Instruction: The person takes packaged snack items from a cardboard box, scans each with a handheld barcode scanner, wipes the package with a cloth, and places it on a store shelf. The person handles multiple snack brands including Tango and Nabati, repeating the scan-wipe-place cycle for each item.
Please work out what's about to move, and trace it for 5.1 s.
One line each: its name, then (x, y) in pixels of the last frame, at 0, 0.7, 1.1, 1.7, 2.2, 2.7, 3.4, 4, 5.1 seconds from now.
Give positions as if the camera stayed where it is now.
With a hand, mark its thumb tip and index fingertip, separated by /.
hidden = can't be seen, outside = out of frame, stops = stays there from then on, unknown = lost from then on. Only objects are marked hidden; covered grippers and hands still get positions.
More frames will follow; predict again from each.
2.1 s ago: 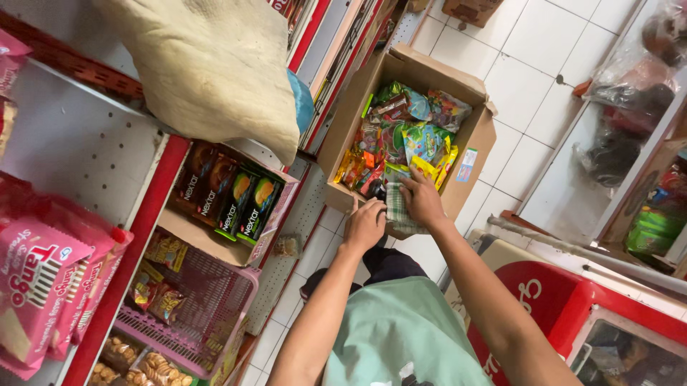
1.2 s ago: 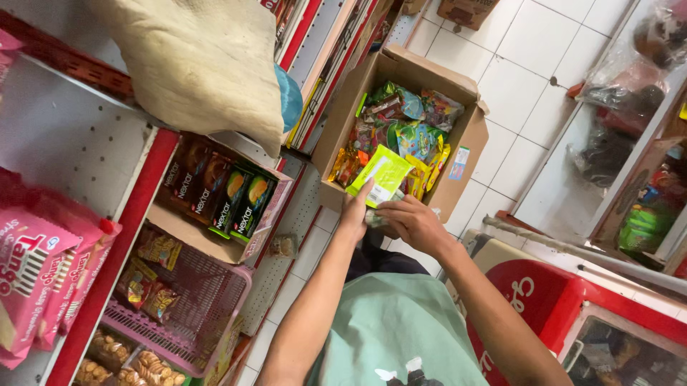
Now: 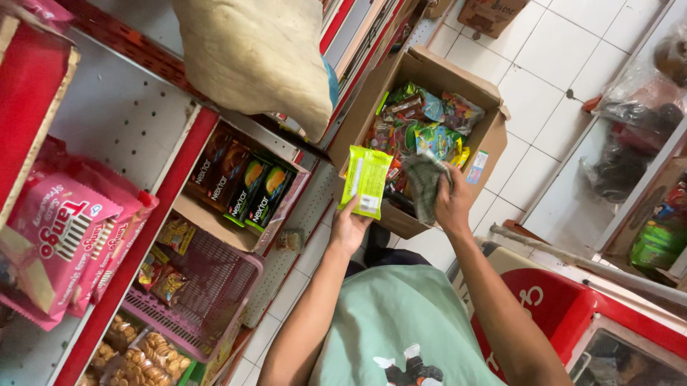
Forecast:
green checkered cloth: (424, 184) (422, 150) stops
lime green Nabati wafer pack: (365, 182) (330, 203) (244, 270) outside outside outside outside outside outside
black handheld barcode scanner: (400, 199) (372, 181) (262, 291) outside outside outside outside outside outside
left hand: (356, 197)/(360, 187) (345, 220)/(339, 201) (267, 272)/(256, 252) outside outside outside outside outside outside
right hand: (442, 173)/(440, 163) (391, 184)/(395, 176) (315, 259)/(315, 249) outside outside outside outside outside outside

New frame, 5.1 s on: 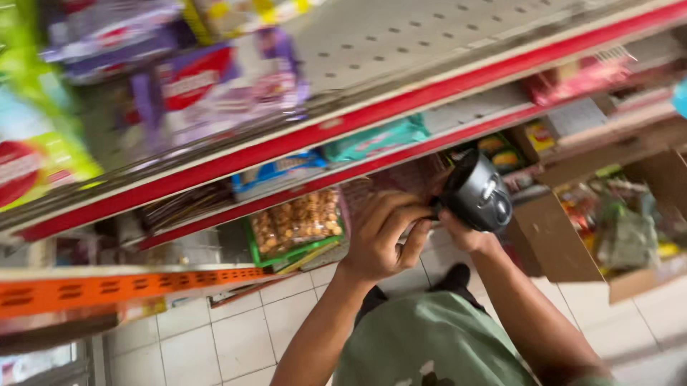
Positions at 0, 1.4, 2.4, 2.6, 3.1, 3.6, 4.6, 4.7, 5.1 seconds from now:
green checkered cloth: (628, 236) (628, 236) (628, 236) (628, 236) (628, 236) (628, 236) (601, 213) (610, 210) (557, 203)
black handheld barcode scanner: (476, 193) (594, 247) (628, 243) (628, 243) (628, 243) (628, 243) (628, 243) (628, 243) hidden
gold Nabati wafer pack: (561, 207) (561, 207) (561, 207) (561, 207) (565, 213) (589, 223) (598, 221) (593, 218) (550, 216)
left hand: (427, 218)/(424, 210) (523, 264)/(538, 242) (526, 261)/(541, 239) (530, 259)/(542, 239) (534, 256)/(538, 238) (564, 231)/(551, 222) (565, 230)/(554, 216) (559, 224)/(550, 212) (517, 228)/(520, 199)
right hand: (434, 215)/(437, 190) (539, 264)/(542, 261) (531, 232)/(546, 208) (522, 217)/(535, 203) (551, 219)/(555, 220) (581, 249)/(578, 249) (597, 235)/(599, 235) (604, 236)/(608, 236) (532, 236)/(543, 196)

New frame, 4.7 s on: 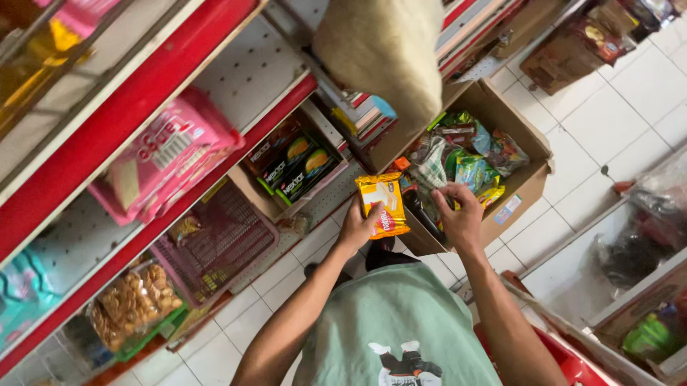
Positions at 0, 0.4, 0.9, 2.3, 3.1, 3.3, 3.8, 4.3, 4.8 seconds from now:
green checkered cloth: (429, 166) (289, 240) (251, 253) (206, 279) (373, 212) (380, 198) (380, 191) stops
black handheld barcode scanner: (422, 214) hidden hidden hidden hidden hidden hidden hidden (453, 206)
gold Nabati wafer pack: (383, 205) (326, 231) (240, 270) (216, 283) (283, 257) (320, 249) (370, 240) (388, 233) (389, 228)
gold Nabati wafer pack: hidden hidden (258, 258) hidden (297, 270) (329, 263) (376, 257) (393, 251) (394, 236)
left hand: (382, 204)/(377, 189) (325, 239)/(318, 206) (224, 271)/(234, 247) (199, 282)/(215, 264) (266, 257)/(278, 240) (301, 247)/(312, 233) (356, 235)/(362, 226) (374, 226)/(380, 218) (372, 220)/(385, 218)
right hand: (434, 195)/(441, 191) (315, 260)/(299, 222) (283, 252)/(269, 227) (220, 300)/(205, 277) (367, 235)/(368, 222) (366, 228)/(368, 210) (422, 227)/(428, 221) (414, 225)/(427, 231) (441, 221)/(437, 222)

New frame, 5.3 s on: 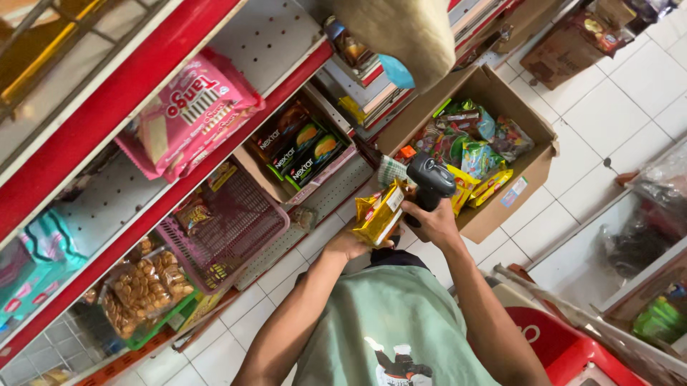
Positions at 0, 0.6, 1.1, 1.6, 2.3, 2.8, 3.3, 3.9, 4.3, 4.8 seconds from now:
black handheld barcode scanner: (429, 180) (365, 192) (336, 222) (340, 212) (307, 231) (302, 222) (300, 196) (306, 204) (251, 249) (262, 194)
gold Nabati wafer pack: (379, 216) (304, 209) (276, 225) (284, 218) (235, 235) (230, 239) (236, 255) (198, 256) (148, 288) (164, 208)
gold Nabati wafer pack: (373, 222) (319, 222) (292, 233) (247, 226) (256, 239) (252, 240) (272, 239) (214, 249) (164, 257) (107, 317)
left hand: (372, 210)/(389, 202) (309, 225)/(307, 206) (286, 241)/(281, 218) (237, 240)/(244, 227) (243, 250)/(254, 232) (241, 250)/(250, 235) (269, 266)/(250, 266) (217, 287)/(181, 241) (184, 299)/(140, 263) (68, 338)/(77, 306)
right hand: (404, 205)/(412, 192) (353, 211)/(354, 198) (333, 243)/(334, 219) (325, 230)/(329, 210) (299, 252)/(306, 242) (293, 244)/(298, 237) (283, 225)/(289, 194) (280, 227)/(286, 200) (232, 269)/(227, 240) (248, 218)/(242, 187)

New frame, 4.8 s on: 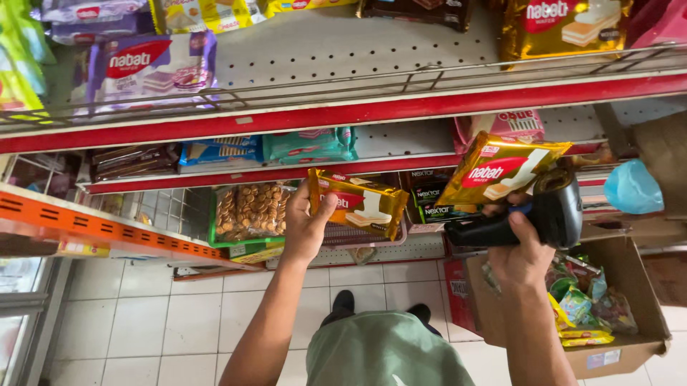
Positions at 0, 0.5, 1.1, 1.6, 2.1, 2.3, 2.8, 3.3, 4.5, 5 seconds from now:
black handheld barcode scanner: (545, 211) (441, 213) (384, 208) (416, 240) (556, 230) (631, 189) (637, 50) (671, 145) (601, 130) (600, 117)
gold Nabati wafer pack: (501, 172) (390, 182) (322, 198) (382, 197) (504, 180) (564, 112) (548, 24) outside stops
gold Nabati wafer pack: (357, 204) (319, 217) (290, 222) (324, 193) (441, 182) (508, 178) (523, 146) (576, 55) (609, 10) (598, 9)
left hand: (334, 196)/(337, 179) (309, 212)/(321, 205) (263, 210)/(274, 215) (331, 203)/(324, 210) (443, 206)/(429, 183) (505, 156)/(492, 122) (520, 103)/(520, 51) (510, 101)/(520, 52) (535, 83)/(566, 50) (518, 85)/(548, 59)
right hand: (511, 218)/(524, 196) (412, 230)/(414, 203) (356, 231)/(360, 200) (402, 248)/(412, 213) (508, 217)/(537, 204) (573, 175)/(639, 149) (606, 88)/(660, 35) (604, 136)/(635, 108) (592, 147)/(643, 56) (595, 155)/(615, 48)

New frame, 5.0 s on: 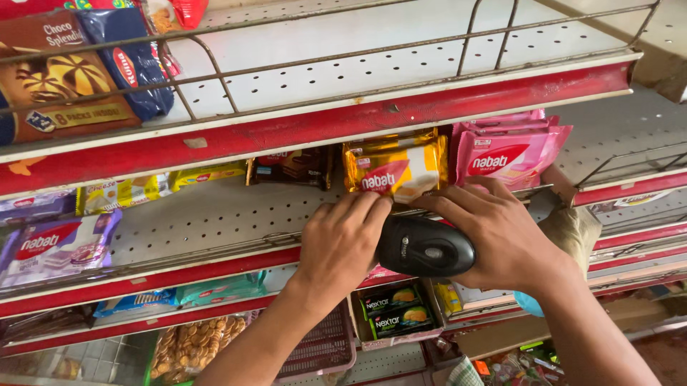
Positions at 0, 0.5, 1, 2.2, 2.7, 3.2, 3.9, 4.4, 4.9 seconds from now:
green checkered cloth: (464, 375) (464, 375) (464, 375) (464, 375) (464, 375) (464, 375) (417, 361) outside outside
black handheld barcode scanner: (425, 247) (419, 241) (499, 339) outside (485, 385) hidden hidden hidden hidden
gold Nabati wafer pack: (396, 172) (389, 168) (427, 173) hidden hidden hidden hidden hidden hidden
bunch of yellow Nabati wafer packs: outside outside outside outside outside outside (400, 371) outside outside
left hand: (369, 221)/(382, 202) (360, 224)/(384, 197) (477, 308)/(500, 280) outside outside outside/(484, 384) (401, 380)/(395, 357) outside/(317, 380) outside
right hand: (436, 276)/(415, 198) (431, 262)/(412, 197) (483, 322)/(491, 292) outside outside outside outside/(429, 365) outside outside

